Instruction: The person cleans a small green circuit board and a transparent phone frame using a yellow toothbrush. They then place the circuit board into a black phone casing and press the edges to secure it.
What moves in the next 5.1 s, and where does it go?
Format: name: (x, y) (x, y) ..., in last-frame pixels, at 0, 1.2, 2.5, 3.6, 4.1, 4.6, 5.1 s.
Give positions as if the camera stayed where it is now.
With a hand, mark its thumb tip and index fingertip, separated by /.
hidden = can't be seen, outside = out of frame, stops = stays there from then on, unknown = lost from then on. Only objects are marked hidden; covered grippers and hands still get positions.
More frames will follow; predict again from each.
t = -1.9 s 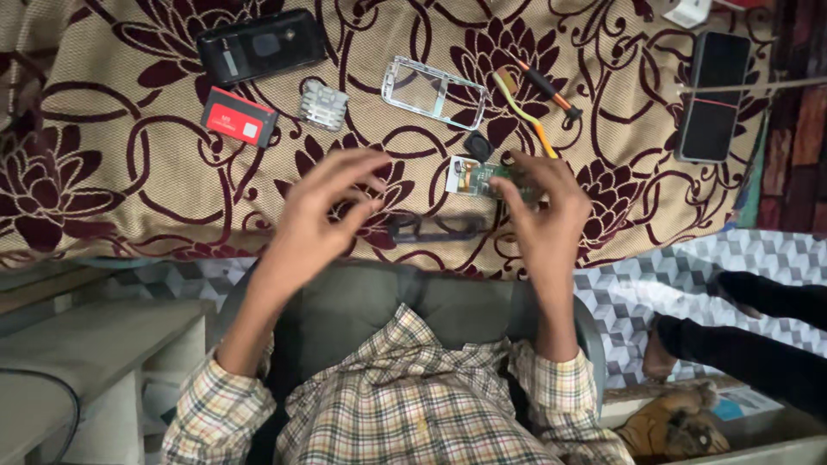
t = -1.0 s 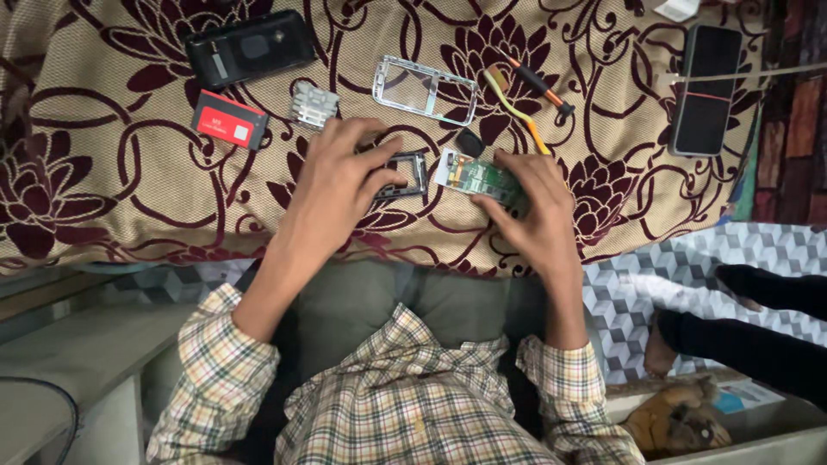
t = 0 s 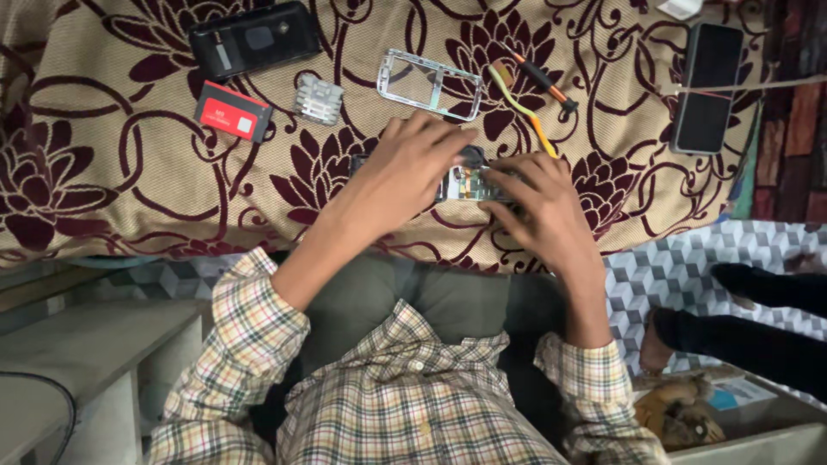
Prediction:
green circuit board with screen and white keypad contacts: (488, 185) (410, 189) (409, 192) (404, 186) (395, 179) (400, 185) (397, 193)
black phone casing frame: (398, 176) (374, 175) (383, 176) (368, 183) (363, 176) (377, 177) (383, 165)
left hand: (450, 173)/(474, 133) (332, 187)/(365, 171) (364, 190)/(367, 168) (353, 185)/(360, 157) (370, 213)/(360, 165) (370, 216)/(362, 165) (366, 216)/(368, 181)
right hand: (484, 207)/(489, 174) (433, 204)/(420, 179) (433, 206)/(420, 180) (418, 178)/(411, 163) (398, 206)/(395, 159) (433, 210)/(437, 170) (439, 202)/(441, 182)

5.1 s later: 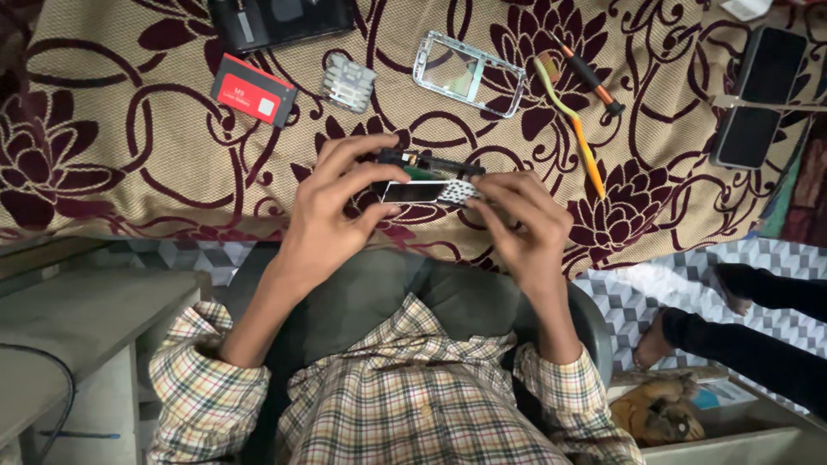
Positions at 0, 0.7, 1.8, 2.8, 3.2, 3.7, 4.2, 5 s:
green circuit board with screen and white keypad contacts: (429, 191) (432, 199) (428, 197) (424, 202) (425, 205) (424, 209) (425, 208) (421, 219)
black phone casing frame: (428, 168) (431, 174) (433, 175) (432, 181) (427, 183) (425, 186) (426, 187) (421, 194)
left hand: (393, 214)/(401, 178) (394, 210)/(401, 192) (399, 166)/(410, 155) (396, 172)/(406, 152) (402, 181)/(403, 161) (396, 185)/(419, 163) (402, 193)/(417, 171) (389, 199)/(415, 178)
right hand: (472, 203)/(479, 183) (470, 210)/(475, 191) (469, 207)/(469, 188) (463, 209)/(463, 191) (466, 207)/(466, 190) (467, 210)/(466, 194) (468, 209)/(466, 192) (464, 217)/(464, 202)

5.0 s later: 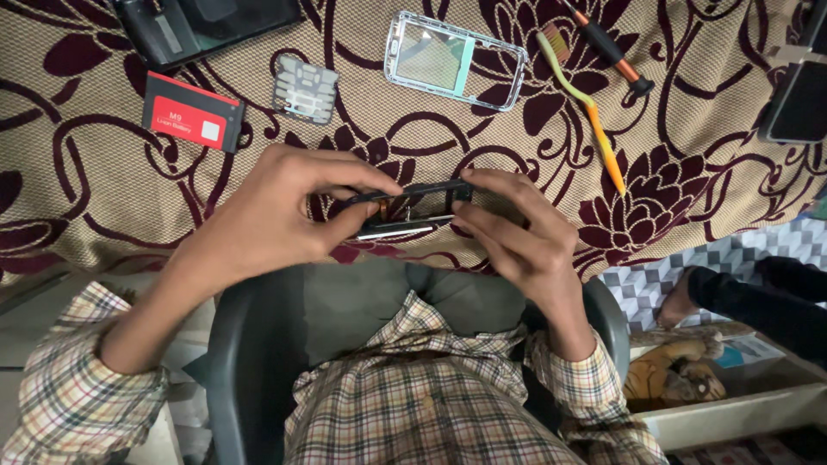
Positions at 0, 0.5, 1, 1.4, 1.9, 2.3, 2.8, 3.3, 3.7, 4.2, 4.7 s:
green circuit board with screen and white keypad contacts: (408, 226) (410, 227) (411, 226) (408, 226) (409, 230) (410, 229) (409, 230) (407, 224) (403, 211) stops
black phone casing frame: (406, 201) (409, 202) (410, 205) (408, 204) (410, 207) (408, 202) (407, 201) (403, 195) stops
left hand: (366, 213)/(396, 186) (372, 212)/(389, 198) (365, 199)/(384, 175) (370, 203)/(384, 187) (367, 207)/(382, 192) (363, 218)/(390, 177) (365, 211)/(382, 178) (361, 201)/(375, 167) (355, 186)/(377, 158) (349, 190)/(365, 171) (368, 256)/(371, 184)
right hand: (459, 222)/(458, 207) (457, 223)/(457, 205) (456, 225)/(457, 206) (456, 225)/(456, 203) (459, 225)/(457, 211) (459, 227)/(457, 209) (460, 225)/(458, 207) (456, 217)/(454, 198) (447, 211)/(445, 179) (442, 230)/(441, 175) (441, 233)/(438, 180)

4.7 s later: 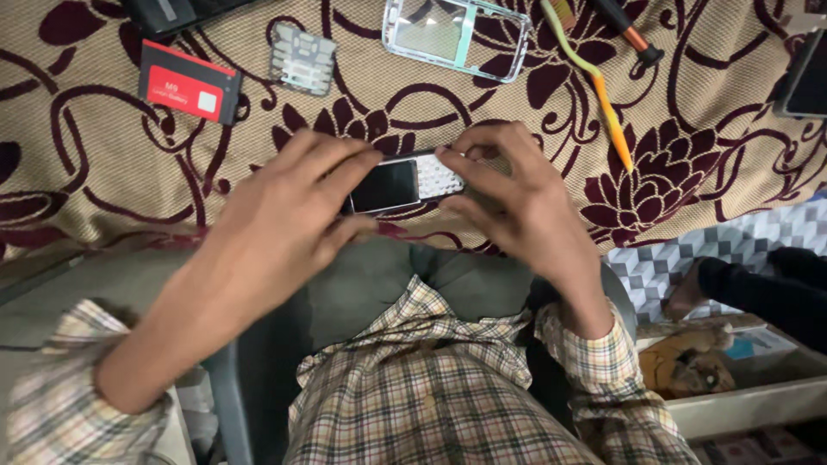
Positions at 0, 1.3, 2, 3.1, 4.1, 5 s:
green circuit board with screen and white keypad contacts: (408, 181) (450, 140) (478, 163) (476, 139) (466, 155) (473, 173)
black phone casing frame: (403, 165) (391, 167) (431, 161) (430, 134) (428, 152) (467, 165)
left hand: (368, 231)/(372, 157) (401, 191)/(355, 111) (417, 196)/(393, 136) (408, 185)/(413, 148) (435, 182)/(416, 142) (420, 200)/(427, 151)
right hand: (443, 210)/(440, 154) (442, 172)/(439, 109) (476, 177)/(483, 131) (466, 163)/(471, 117) (455, 182)/(472, 124) (479, 192)/(484, 190)

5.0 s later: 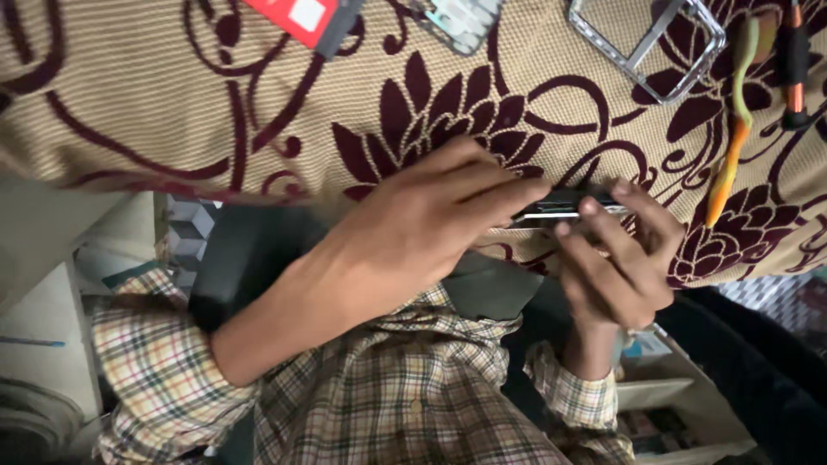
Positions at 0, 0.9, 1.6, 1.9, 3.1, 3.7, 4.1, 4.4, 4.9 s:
green circuit board with screen and white keypad contacts: (566, 213) (539, 242) (543, 267) (537, 262) (528, 249) (534, 252) (552, 235) (552, 223) (551, 221)
black phone casing frame: (562, 200) (552, 215) (535, 233) (539, 223) (547, 229) (540, 220) (537, 216) (547, 201) (558, 199)
left hand: (500, 230)/(539, 181) (511, 229)/(545, 189) (509, 240)/(530, 207) (510, 228)/(533, 194) (511, 247)/(539, 225) (496, 235)/(515, 216) (486, 228)/(521, 205) (495, 257)/(529, 210) (501, 255)/(536, 209)
right hand: (550, 224)/(560, 226) (547, 248)/(562, 235) (562, 275)/(564, 265) (560, 269)/(560, 259) (550, 253)/(554, 245) (552, 261)/(553, 247) (554, 244)/(576, 215) (564, 232)/(601, 190) (571, 237)/(629, 179)

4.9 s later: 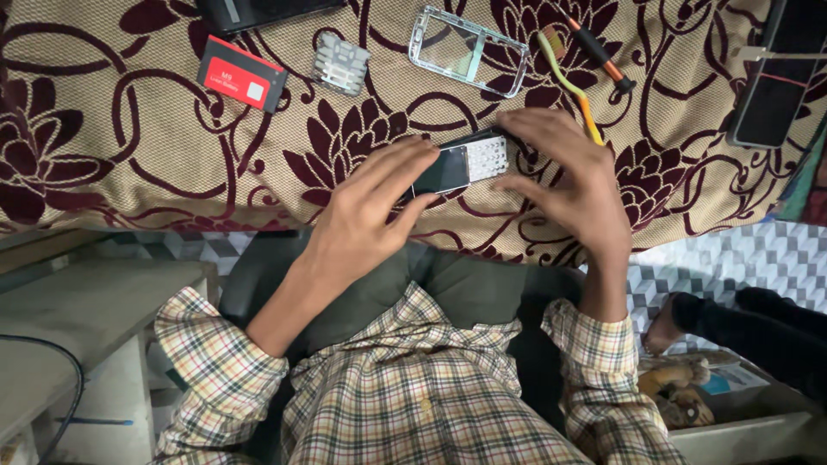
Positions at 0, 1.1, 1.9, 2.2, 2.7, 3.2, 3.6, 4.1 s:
green circuit board with screen and white keypad contacts: (460, 165) (451, 157) (480, 148) (469, 154) (467, 152) stops
black phone casing frame: (457, 147) (442, 156) hidden hidden hidden hidden hidden hidden
left hand: (432, 200)/(432, 148) (417, 189)/(420, 129) (479, 171)/(498, 110) (480, 183)/(491, 115) (481, 173)/(488, 112) (481, 170)/(482, 116) (481, 168)/(480, 117) (480, 171)/(477, 122)
right hand: (493, 183)/(504, 120) (495, 179)/(498, 103) (505, 169)/(506, 154) (504, 172)/(506, 159) (507, 182)/(509, 162) (505, 195)/(500, 166) (501, 179)/(499, 161) (495, 179)/(495, 164)

